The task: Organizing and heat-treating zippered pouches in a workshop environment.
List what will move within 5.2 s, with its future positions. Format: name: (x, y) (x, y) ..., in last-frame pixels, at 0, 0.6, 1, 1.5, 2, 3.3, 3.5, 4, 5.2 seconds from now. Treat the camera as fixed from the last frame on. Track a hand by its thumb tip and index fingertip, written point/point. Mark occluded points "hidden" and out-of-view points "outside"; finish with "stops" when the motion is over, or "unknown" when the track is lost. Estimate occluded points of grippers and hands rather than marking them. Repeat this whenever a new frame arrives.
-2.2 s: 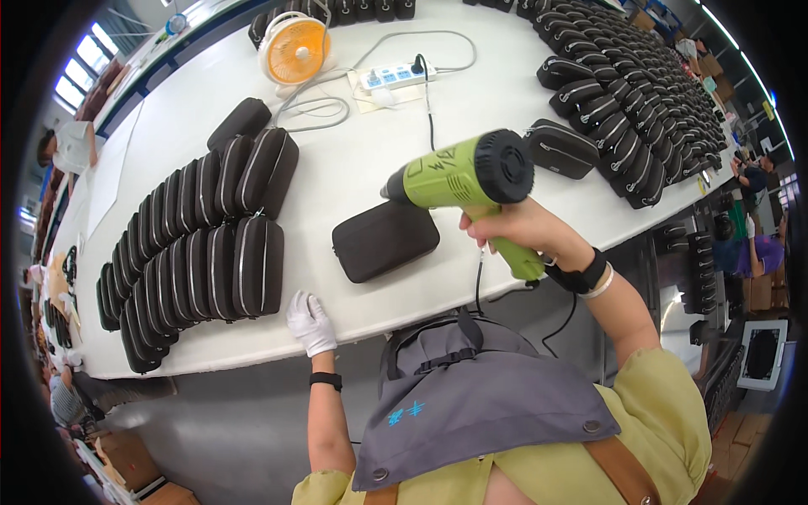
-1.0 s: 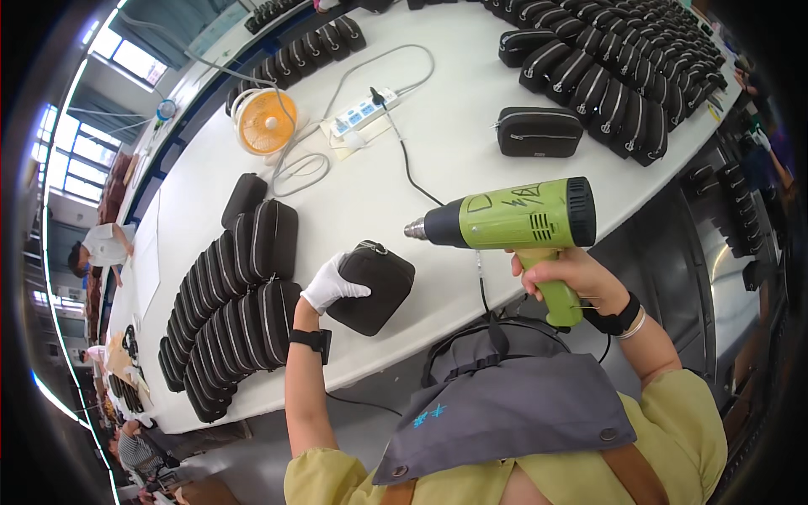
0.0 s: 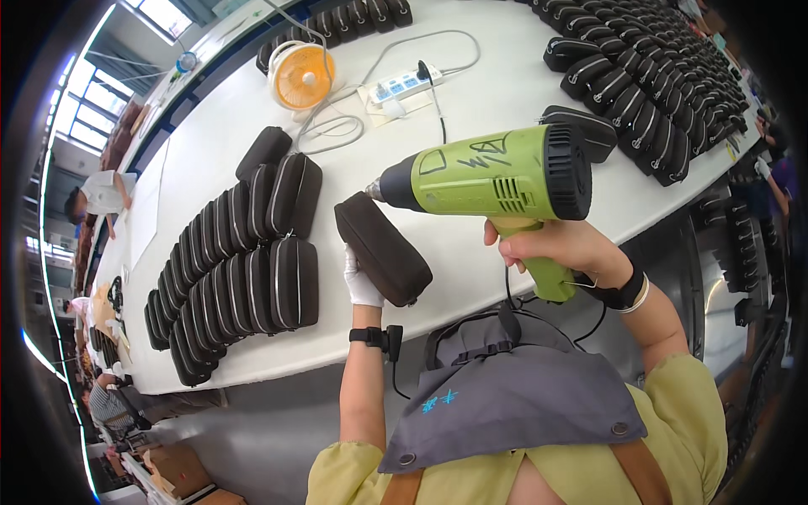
green heat gun: (490, 177) (504, 252) (511, 258) (554, 216) (554, 268) (503, 261) (492, 280) (470, 232) (515, 257)
black zippered pouch: (384, 249) (358, 247) (356, 249) (401, 231) (418, 257) stops
left hand: (344, 248)/(362, 232) (329, 251)/(352, 232) (325, 253)/(347, 233) (403, 248)/(397, 232) (382, 307)/(364, 294) (359, 312)/(344, 306) (360, 312)/(345, 306) (363, 312)/(349, 306) (410, 259)/(394, 249)
right hand: (508, 251)/(494, 241) (533, 325)/(512, 295) (539, 326)/(519, 294) (557, 280)/(548, 246) (562, 323)/(553, 304) (520, 325)/(509, 304) (511, 336)/(500, 311) (477, 293)/(475, 278) (504, 320)/(508, 288)

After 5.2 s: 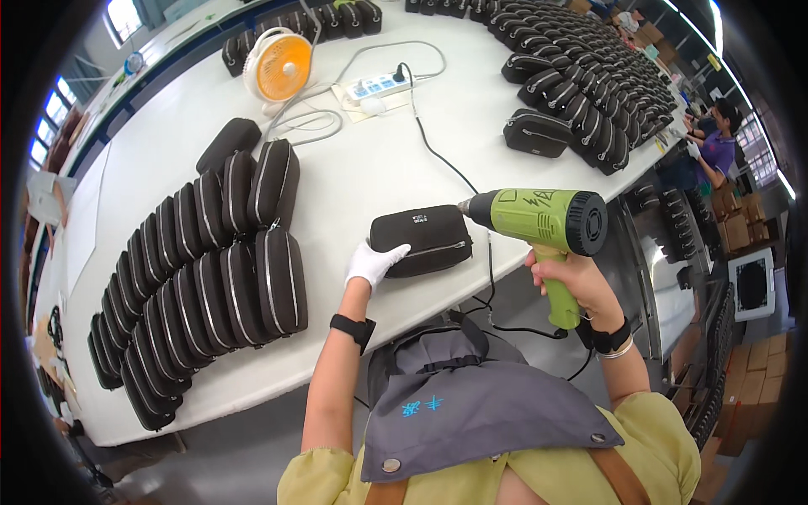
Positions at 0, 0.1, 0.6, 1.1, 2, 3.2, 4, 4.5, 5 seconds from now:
green heat gun: (537, 217) (540, 221) (519, 243) (555, 220) (574, 216) (690, 245) (684, 251) (628, 212) (542, 208)
black zippered pouch: (422, 241) (427, 238) (404, 234) (403, 235) (432, 205) (545, 171) (556, 143) (549, 146) (549, 146)
left hand: (405, 247)/(380, 242) (413, 248)/(397, 246) (398, 262)/(375, 236) (394, 266)/(370, 240) (416, 232)/(404, 203) (525, 178)/(527, 157) (554, 157)/(540, 132) (397, 196)/(362, 170) (301, 293)/(264, 277)
right hand: (537, 271)/(529, 247) (541, 274)/(533, 250) (532, 304)/(520, 273) (564, 278)/(553, 250) (576, 270)/(568, 252) (672, 269)/(670, 243) (675, 286)/(671, 264) (629, 254)/(617, 236) (556, 262)/(542, 243)

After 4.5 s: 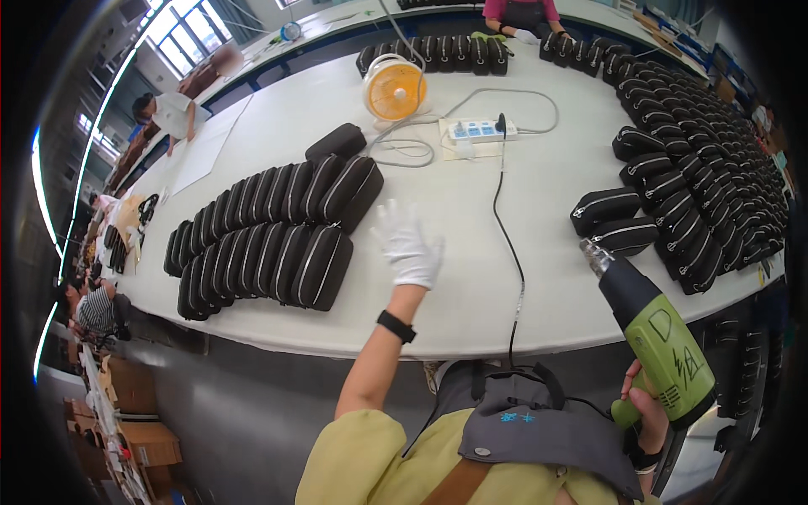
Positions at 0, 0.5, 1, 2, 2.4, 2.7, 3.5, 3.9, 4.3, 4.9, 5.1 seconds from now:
green heat gun: (656, 341) (548, 302) (533, 319) (510, 308) (497, 315) (492, 311) (502, 313) (476, 302) (454, 285) (480, 298) (470, 289)
black zippered pouch: (323, 268) (331, 268) (379, 276) (374, 279) (383, 276) (371, 279) (410, 279) (412, 281) (410, 281) (397, 254) (397, 253)
left hand: (436, 241)/(408, 208) (331, 289)/(308, 264) (389, 297)/(398, 254) (405, 270)/(401, 254) (383, 293)/(374, 239) (348, 295)/(325, 256) (392, 297)/(375, 265) (394, 300)/(387, 276) (396, 300)/(388, 272) (385, 279)/(367, 244) (389, 277)/(372, 239)
right hand: (632, 392)/(632, 365) (536, 365)/(533, 338) (516, 370)/(517, 346) (490, 357)/(488, 338) (488, 366)/(483, 349) (486, 362)/(481, 349) (490, 368)/(491, 341) (465, 362)/(468, 333) (448, 350)/(448, 325) (466, 366)/(472, 324) (453, 364)/(458, 320)

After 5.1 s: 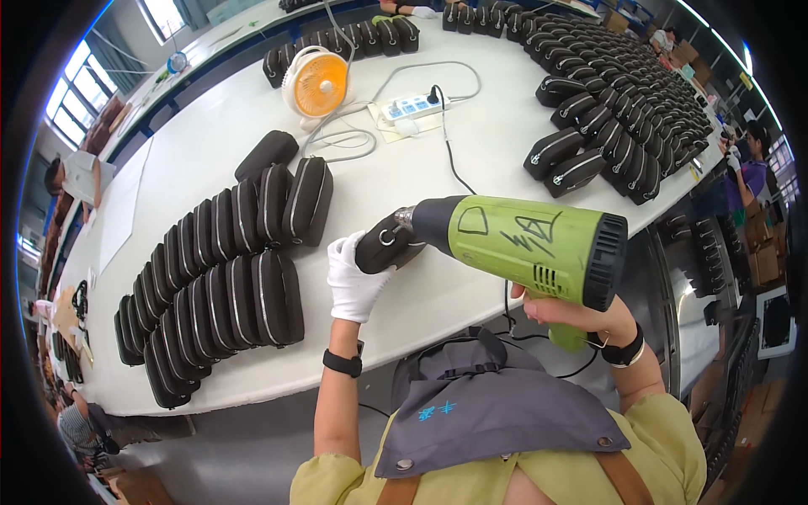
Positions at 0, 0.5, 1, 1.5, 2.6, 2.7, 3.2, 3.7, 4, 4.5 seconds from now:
green heat gun: (520, 242) (528, 235) (441, 276) (443, 242) (472, 209) (501, 217) (536, 226) (533, 223) (549, 239) (553, 215)
black zippered pouch: (389, 242) (391, 247) (398, 261) (398, 261) (398, 261) (398, 261) (398, 261) (399, 272) (392, 273) (380, 247)
left hand: (388, 269)/(362, 235) (382, 259)/(358, 262) (332, 325)/(322, 320) (331, 323)/(323, 319) (328, 326)/(320, 322) (327, 326)/(318, 321) (351, 285)/(330, 274) (413, 264)/(393, 244) (403, 260)/(396, 246) (381, 251)/(362, 226)
right hand: (532, 313)/(516, 274) (536, 301)/(523, 272) (469, 321)/(456, 302) (466, 291)/(457, 279) (486, 265)/(475, 246) (516, 270)/(503, 250) (545, 273)/(534, 259) (540, 264)/(527, 249) (561, 281)/(547, 266) (565, 268)/(549, 246)

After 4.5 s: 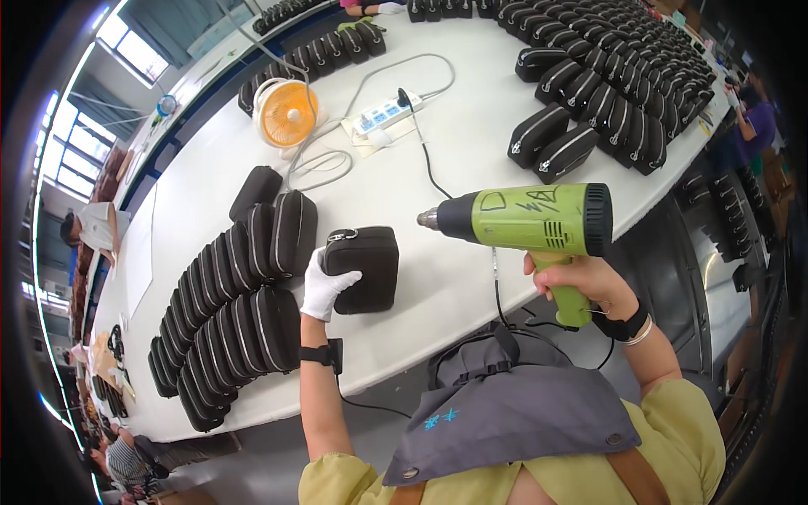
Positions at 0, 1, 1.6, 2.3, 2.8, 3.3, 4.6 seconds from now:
green heat gun: (524, 218) (501, 281) (461, 281) (417, 252) (434, 268) (448, 249) (426, 283)
black zippered pouch: (361, 269) (387, 284) (387, 284) (387, 284) (387, 284) (394, 275) (340, 315)
left hand: (362, 274)/(342, 251) (359, 343)/(343, 339) (363, 341)/(348, 338) (365, 341)/(352, 338) (365, 339)/(350, 336) (387, 283)/(377, 287) (350, 345)/(323, 331)
right hand: (541, 279)/(524, 254) (523, 327)/(511, 305) (484, 331)/(476, 314) (438, 307)/(429, 286) (460, 321)/(453, 305) (468, 312)/(456, 281) (454, 341)/(440, 321)

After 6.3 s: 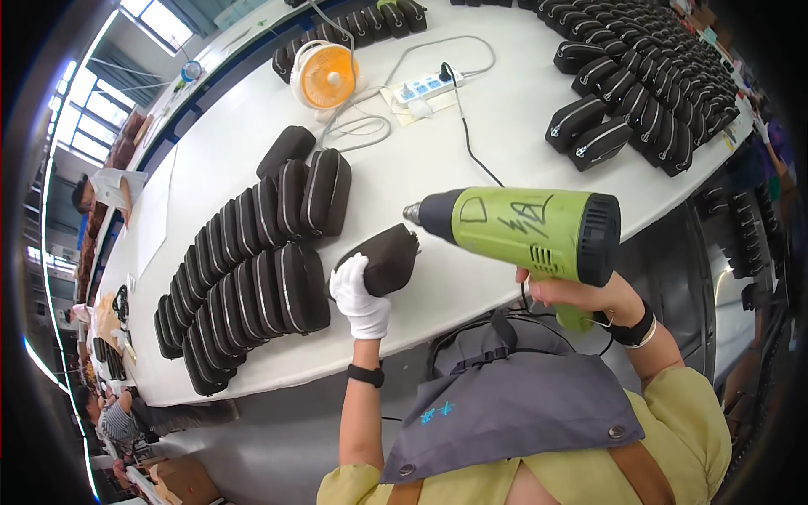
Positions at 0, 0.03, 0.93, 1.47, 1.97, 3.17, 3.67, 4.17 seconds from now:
green heat gun: (520, 227) (523, 224) (418, 287) (541, 237) (720, 256) (694, 276) (607, 250) (554, 256)
black zippered pouch: (380, 261) (381, 262) (371, 266) (403, 276) (438, 275) (634, 161) (614, 164) (614, 164)
black zippered pouch: (326, 192) (326, 192) (326, 192) (326, 192) (326, 192) (326, 192) (324, 188) (374, 212)
left hand: (383, 281)/(358, 256) (387, 282)/(369, 257) (340, 321)/(336, 310) (399, 279)/(379, 241) (416, 281)/(407, 259) (597, 168)/(591, 143) (339, 201)/(304, 190) (357, 238)/(346, 204)
right hand: (536, 296)/(518, 268) (538, 292)/(520, 266) (448, 332)/(435, 313) (549, 293)/(539, 274) (692, 291)/(696, 258) (684, 319)/(685, 295) (621, 300)/(612, 269) (558, 310)/(551, 278)

